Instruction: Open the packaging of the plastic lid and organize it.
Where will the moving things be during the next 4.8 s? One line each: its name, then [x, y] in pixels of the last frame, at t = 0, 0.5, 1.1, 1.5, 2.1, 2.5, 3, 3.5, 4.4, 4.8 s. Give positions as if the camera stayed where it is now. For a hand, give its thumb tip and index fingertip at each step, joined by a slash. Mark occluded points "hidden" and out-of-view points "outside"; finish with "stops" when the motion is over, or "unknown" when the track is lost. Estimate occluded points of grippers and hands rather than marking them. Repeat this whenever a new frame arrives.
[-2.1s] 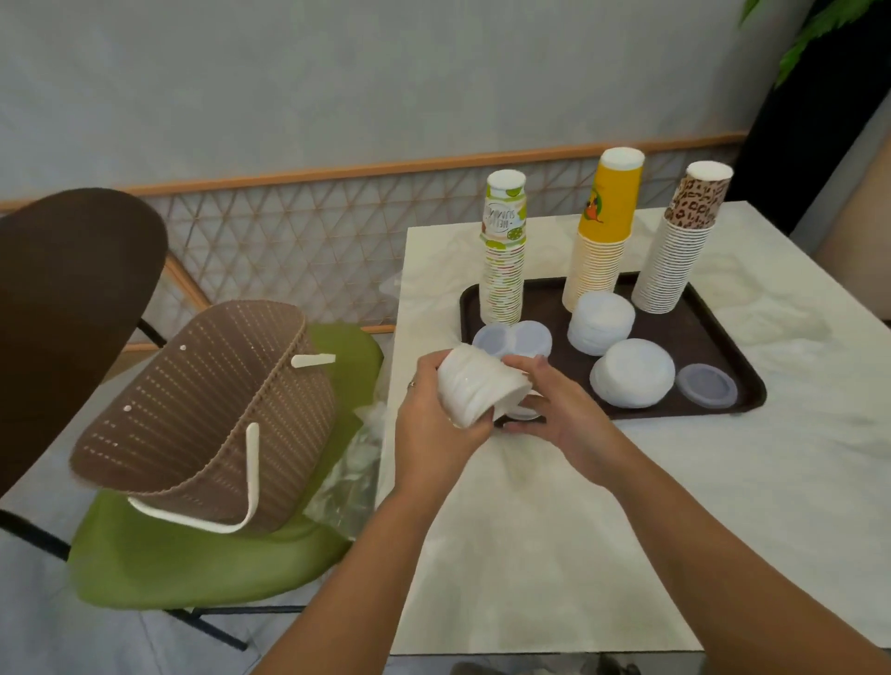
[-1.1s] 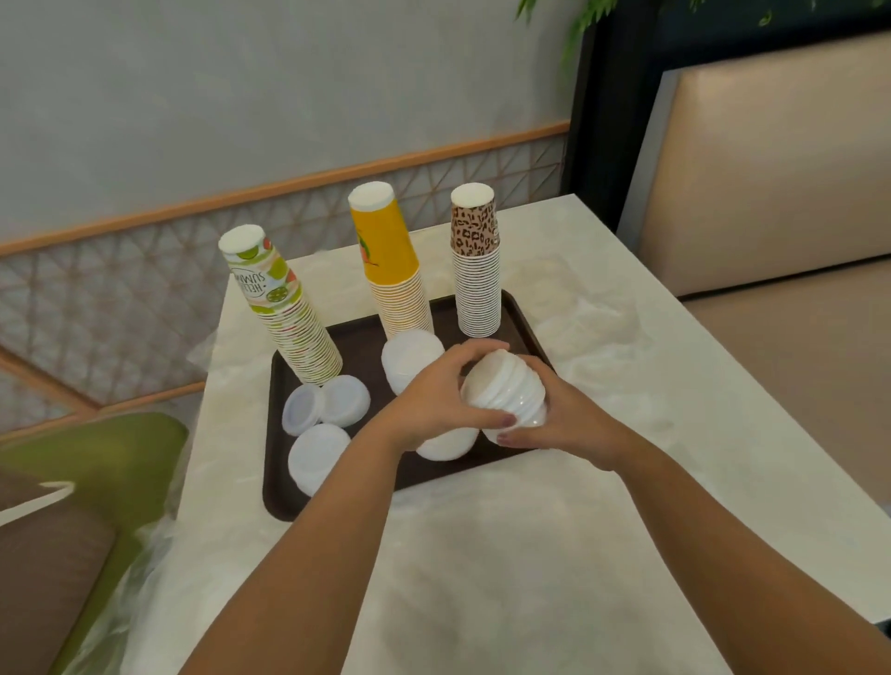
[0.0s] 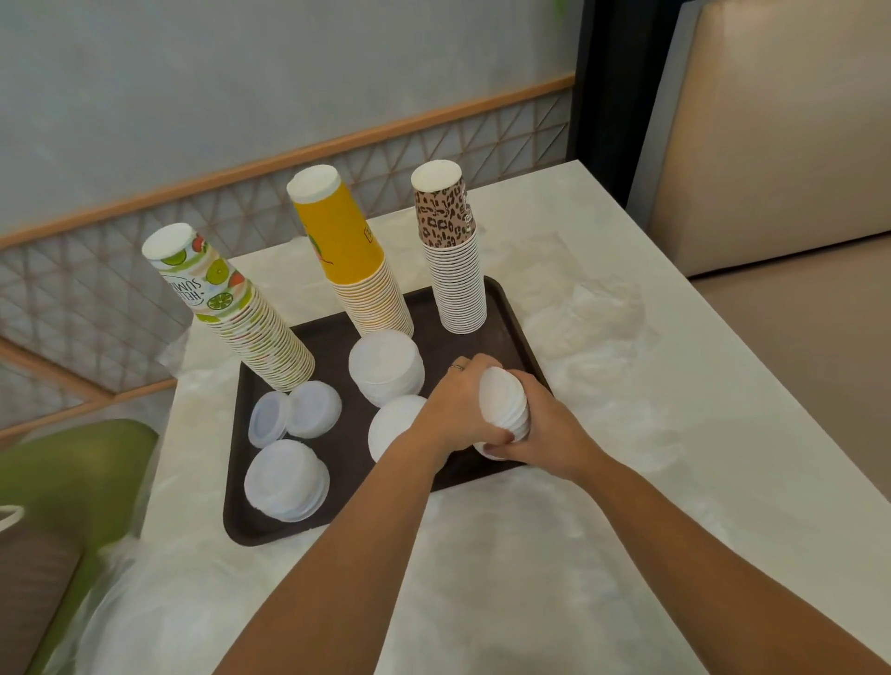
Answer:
stack of white plastic lids: [503, 411] [500, 416] [499, 417] [499, 417] [483, 436] stops
short stack of white plastic lids: hidden [472, 337] [484, 353] [479, 362] stops
clear plastic bag: hidden hidden hidden hidden [287, 665] [287, 665] outside outside [151, 560] [202, 499]
left hand: [512, 435]/[502, 368] [497, 358]/[448, 312] [509, 363]/[450, 331] [479, 353]/[442, 317] [255, 537]/[222, 492] [234, 671]/[186, 575] [211, 672]/[180, 575] [24, 547]/[53, 538] [108, 464]/[162, 453] [128, 476]/[117, 474]
right hand: [479, 449]/[495, 371] [482, 445]/[501, 374] [482, 449]/[499, 375] [474, 451]/[500, 367] [281, 573]/[293, 503] [198, 674]/[189, 596] [171, 625]/[171, 621] [22, 620]/[107, 478] [221, 474]/[226, 470] [357, 378]/[333, 377]

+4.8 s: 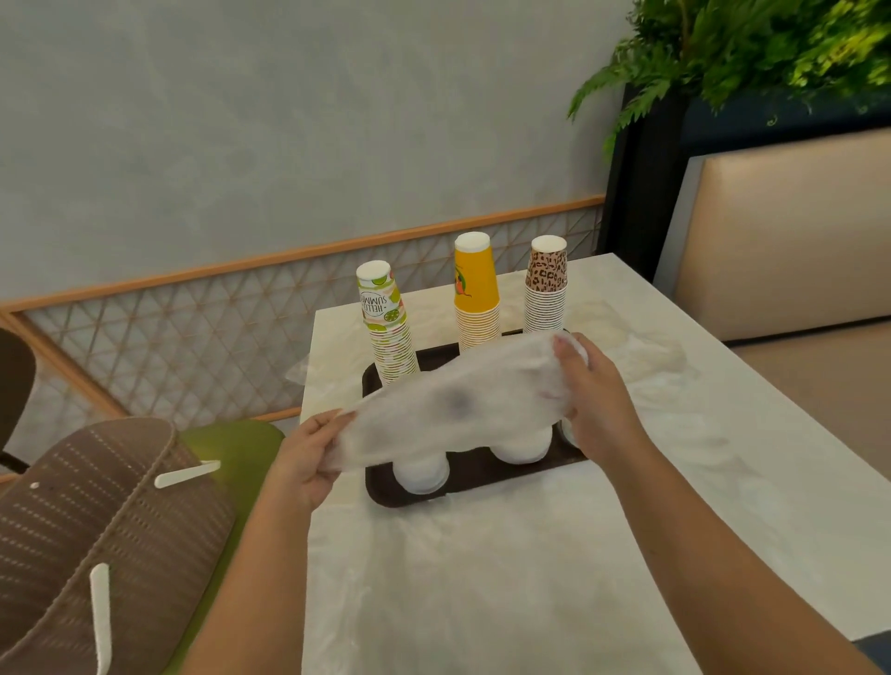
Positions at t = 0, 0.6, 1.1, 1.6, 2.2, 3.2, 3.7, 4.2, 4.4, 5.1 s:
clear plastic bag: [452, 404] [472, 383] [453, 360] [465, 381] [512, 411] [549, 421] [588, 512] [576, 565] [553, 574] [553, 574]
left hand: [352, 415]/[349, 411] [462, 333]/[462, 333] [395, 297]/[410, 310] [345, 269]/[361, 286] [468, 399]/[447, 392] [466, 393]/[466, 392] [504, 479]/[511, 500] [504, 526]/[498, 533] [517, 494]/[484, 472] [671, 496]/[641, 471]
right hand: [557, 332]/[545, 329] [498, 333]/[473, 326] [486, 323]/[483, 320] [585, 311]/[578, 317] [578, 322]/[571, 336] [664, 369]/[645, 399] [751, 454]/[737, 479] [740, 513]/[736, 508] [746, 487]/[756, 445] [659, 514]/[648, 475]

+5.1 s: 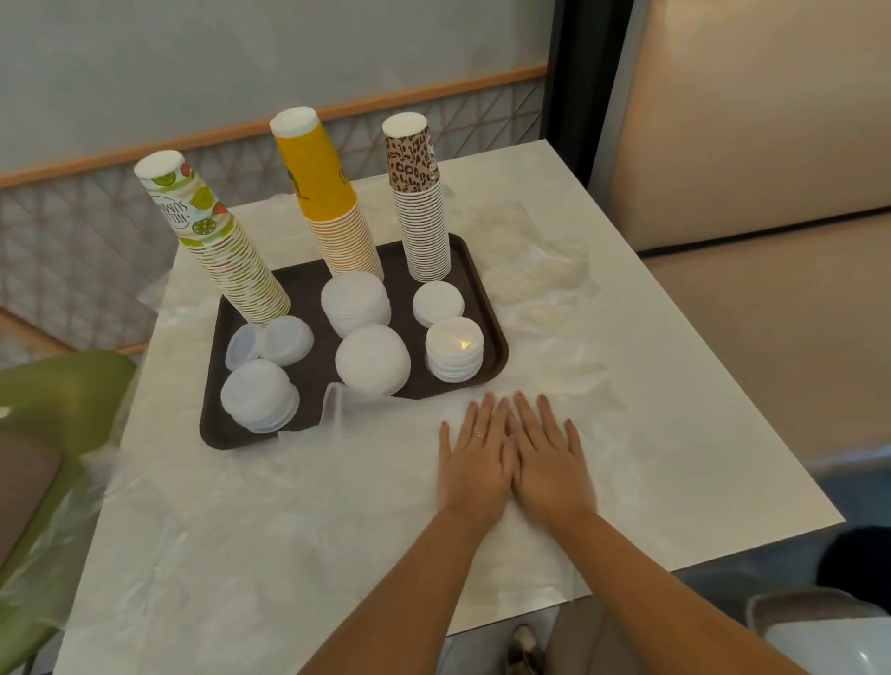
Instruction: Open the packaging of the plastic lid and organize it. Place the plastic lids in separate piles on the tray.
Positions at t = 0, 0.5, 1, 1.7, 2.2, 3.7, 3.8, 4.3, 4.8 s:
stack of yellow paper cups: [329, 200] [329, 200] [329, 200] [329, 200] [329, 200] [337, 178] [338, 166] [247, 155] [27, 171]
left hand: [514, 435]/[504, 402] [445, 449]/[423, 405] [385, 460]/[352, 420] [314, 347]/[296, 326] [321, 204]/[263, 170] [350, 214]/[342, 199] [349, 209]/[335, 188] [275, 210]/[245, 186] [121, 238]/[83, 205]
right hand: [512, 448]/[513, 406] [514, 447]/[510, 409] [514, 447]/[509, 399] [489, 402]/[493, 375] [321, 255]/[353, 213] [319, 237]/[342, 200] [320, 233]/[340, 190] [313, 260]/[274, 207] [187, 269]/[227, 210]

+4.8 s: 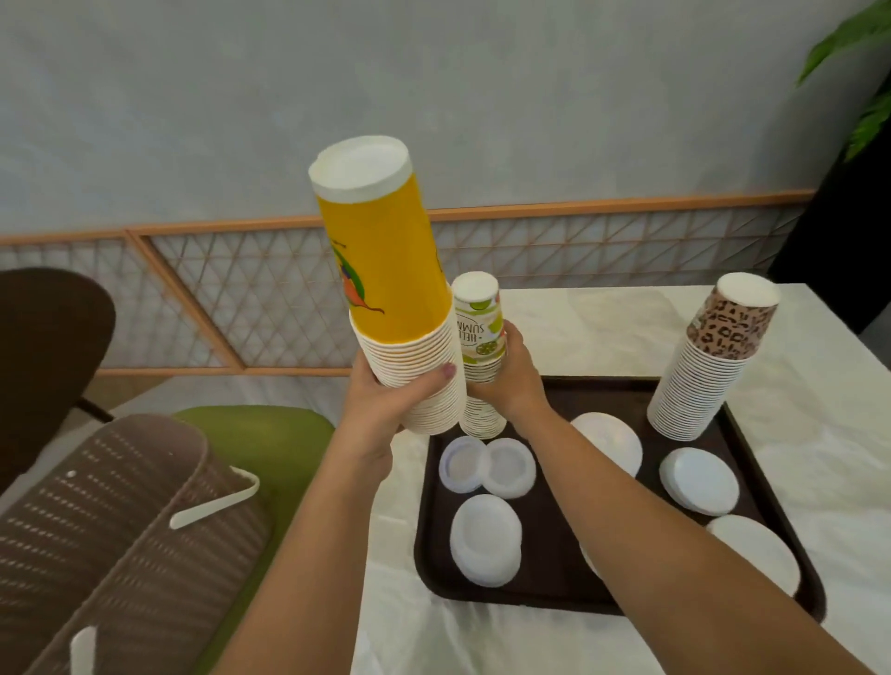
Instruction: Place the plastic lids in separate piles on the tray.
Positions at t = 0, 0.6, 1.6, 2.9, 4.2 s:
stack of yellow paper cups: [395, 296] [463, 320] [479, 345] stops
stack of green fruit-print paper cups: [480, 353] [580, 343] [613, 341] stops
stack of wide translucent lids: [590, 554] [590, 554] [590, 554] [627, 537] [415, 497]
left hand: [451, 373]/[418, 328] [498, 374]/[459, 334] [511, 393]/[458, 362] [631, 528]/[590, 503] [407, 480]/[377, 470]
right hand: [449, 382]/[492, 324] [553, 366]/[594, 322] [584, 370]/[630, 326] [633, 526]/[655, 504] [458, 565]/[468, 487]

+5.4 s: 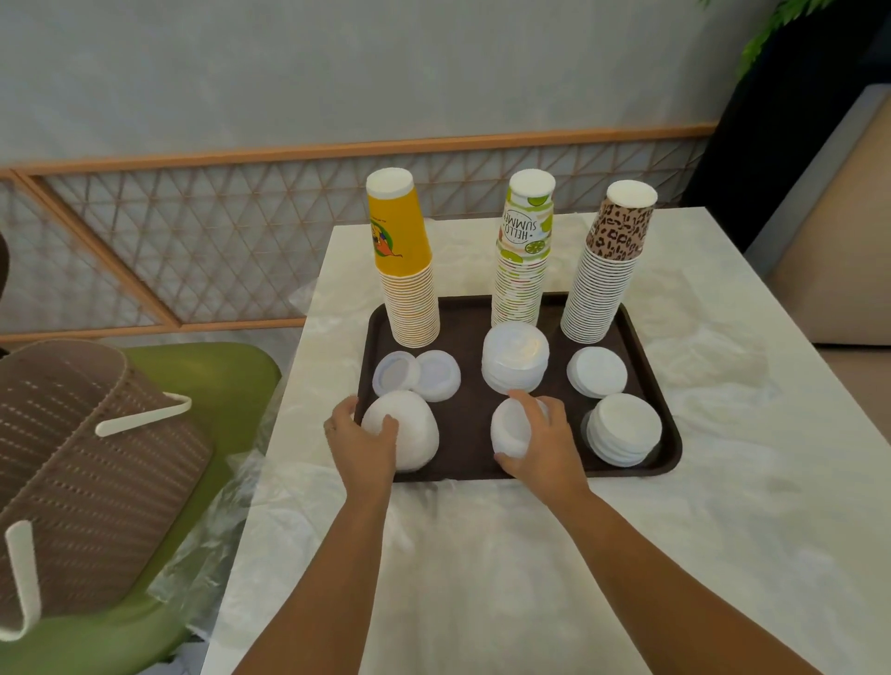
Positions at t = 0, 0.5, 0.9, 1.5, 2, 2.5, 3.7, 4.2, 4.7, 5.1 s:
stack of white plastic lids: [622, 429] [622, 429] [622, 429] [604, 428] [642, 401] [684, 378] [502, 427] [498, 427] [506, 420] [506, 420]
stack of small translucent lids: [515, 427] [510, 431] [517, 433] [514, 431] [549, 423] [615, 427] stops
left hand: [388, 414]/[354, 396] [508, 416]/[475, 409] [537, 421]/[493, 417] [519, 420]/[485, 411] [550, 409]/[526, 402] [615, 405]/[575, 400] [482, 412]/[489, 408] [486, 416]/[473, 401] [399, 351]/[378, 336] [412, 368]/[393, 344]
right hand: [491, 454]/[512, 391] [522, 426]/[529, 396] [533, 420]/[533, 398] [584, 456]/[608, 394] [611, 421]/[653, 365] [645, 399]/[692, 337] [480, 455]/[498, 383] [477, 445]/[500, 381] [432, 365]/[450, 338] [417, 358]/[449, 343]

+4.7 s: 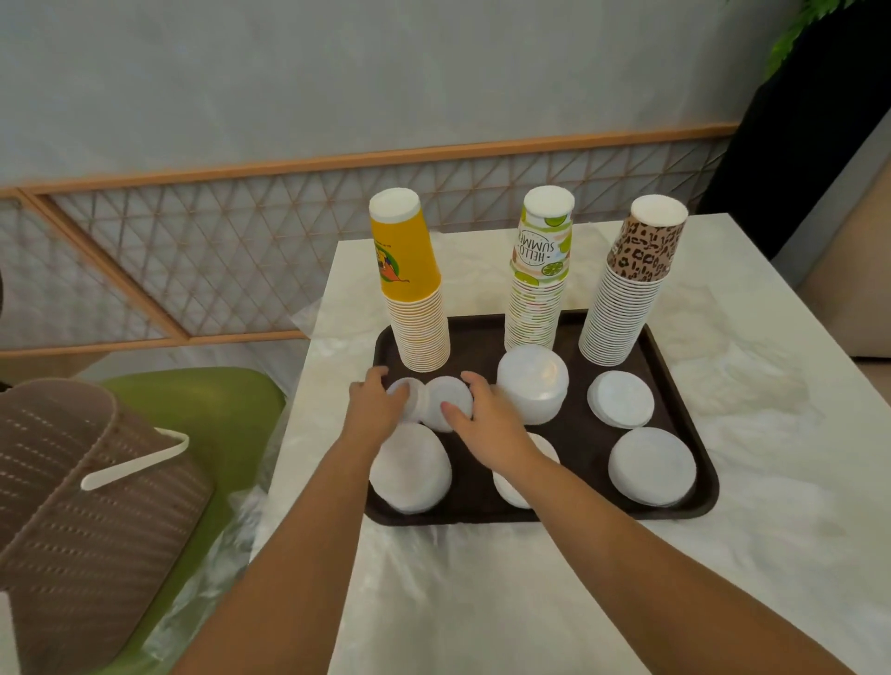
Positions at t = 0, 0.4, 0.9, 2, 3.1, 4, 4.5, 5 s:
short stack of white plastic lids: [621, 399] [621, 399] [621, 399] [621, 399] [606, 396] [653, 364] [660, 363] [528, 369]
small bunch of translucent lids: [430, 401] [425, 393] [425, 389] [380, 360] [546, 379] [614, 384] [637, 390] [637, 390]
tall stack of wide translucent lids: [532, 383] [532, 383] [532, 383] [424, 397] [415, 394] stops
left hand: [407, 380]/[384, 362] [421, 396]/[401, 369] [435, 380]/[406, 363] [381, 344]/[358, 343] [544, 360]/[514, 349] [581, 370]/[563, 365] [591, 360]/[569, 355] [522, 360]/[498, 340]
right hand: [442, 397]/[462, 365] [426, 386]/[460, 367] [425, 378]/[444, 372] [428, 380]/[453, 364] [587, 421]/[606, 360] [631, 382]/[651, 333] [637, 379]/[660, 327] [519, 388]/[534, 327]

